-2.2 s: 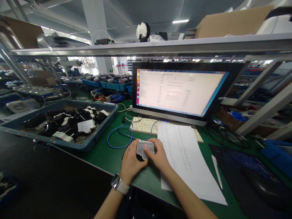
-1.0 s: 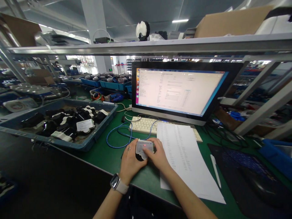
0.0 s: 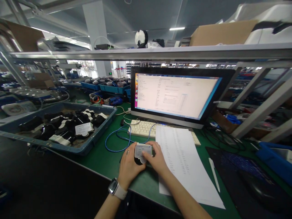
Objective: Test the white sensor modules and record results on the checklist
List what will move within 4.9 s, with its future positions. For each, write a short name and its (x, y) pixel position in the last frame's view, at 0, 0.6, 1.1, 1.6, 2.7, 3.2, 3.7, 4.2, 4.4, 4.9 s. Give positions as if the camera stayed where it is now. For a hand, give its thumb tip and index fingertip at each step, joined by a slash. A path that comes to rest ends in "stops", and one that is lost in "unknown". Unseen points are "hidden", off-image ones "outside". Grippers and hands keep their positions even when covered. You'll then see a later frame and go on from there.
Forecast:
blue probe with cable: hidden (124, 154) (126, 140) (134, 139) (135, 149) stops
black computer mouse: (257, 189) (257, 189) (257, 189) (257, 189) (257, 189) (249, 181) stops
left hand: (141, 160)/(137, 143) (124, 160)/(124, 156) (130, 143)/(128, 140) (137, 145)/(133, 137) (137, 153)/(138, 147) (137, 153)/(140, 148) stops
right hand: (144, 152)/(146, 146) (149, 147)/(146, 145) (147, 147)/(145, 145) (147, 148)/(145, 145) (207, 163)/(206, 151) (242, 181)/(241, 171) stops

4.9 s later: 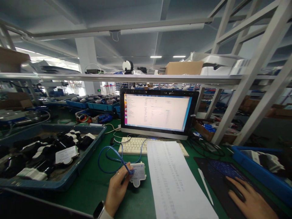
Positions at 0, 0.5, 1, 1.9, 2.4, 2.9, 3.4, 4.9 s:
blue probe with cable: (130, 171) (124, 168) (116, 171) (115, 177) stops
white pen: (205, 186) (205, 186) (204, 184) (202, 191) (201, 191) (201, 191) (203, 191) (209, 191)
left hand: (129, 175)/(133, 169) (125, 174)/(124, 167) (118, 187)/(118, 176) outside/(167, 216) outside/(168, 216) outside/(168, 216) outside/(168, 217) outside/(167, 216)
right hand: (230, 189)/(226, 178) (228, 187)/(229, 181) (199, 181)/(209, 188) (186, 187)/(193, 195) (186, 188)/(193, 196) (188, 189)/(194, 197) (188, 188)/(194, 196) (193, 186)/(198, 193)

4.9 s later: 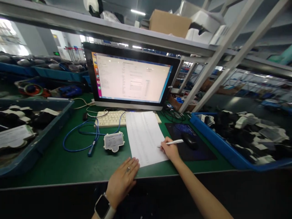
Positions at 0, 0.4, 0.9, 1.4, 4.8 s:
right hand: (161, 143)/(165, 146) (160, 144)/(163, 147) (160, 145)/(163, 148) (161, 144)/(164, 147) (244, 125)/(247, 118)

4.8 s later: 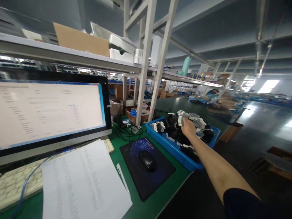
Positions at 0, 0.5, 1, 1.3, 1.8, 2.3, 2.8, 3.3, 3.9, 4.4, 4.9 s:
white sensor module with label: (181, 121) (181, 122) (134, 134) outside outside outside outside outside outside outside outside
right hand: (183, 125)/(183, 118) (178, 121)/(178, 119) (129, 137)/(134, 121) outside outside outside outside outside outside outside outside

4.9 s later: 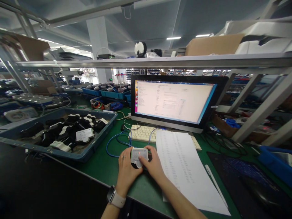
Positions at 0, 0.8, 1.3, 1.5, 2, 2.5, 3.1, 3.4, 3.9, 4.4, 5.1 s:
blue probe with cable: (126, 158) (126, 158) (126, 158) (126, 158) (126, 158) (126, 158) (126, 158) (126, 158) (125, 146) (130, 142) (138, 149)
left hand: (137, 162)/(132, 148) (140, 163)/(135, 149) (140, 164)/(135, 149) (140, 164)/(135, 149) (140, 164)/(135, 149) (140, 164)/(135, 149) (140, 164)/(133, 148) (120, 155)/(120, 152) (126, 149)/(125, 144) (130, 144)/(126, 139) (136, 153)/(137, 147)
right hand: (141, 157)/(144, 149) (143, 157)/(145, 150) (143, 157)/(146, 150) (143, 157)/(146, 150) (143, 157)/(146, 150) (143, 157)/(146, 150) (143, 157)/(146, 150) (147, 153)/(146, 150) stops

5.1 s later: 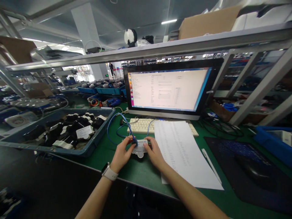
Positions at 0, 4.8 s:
black computer mouse: (251, 170) (246, 166)
right hand: (145, 144)/(144, 140) (245, 170)/(240, 159)

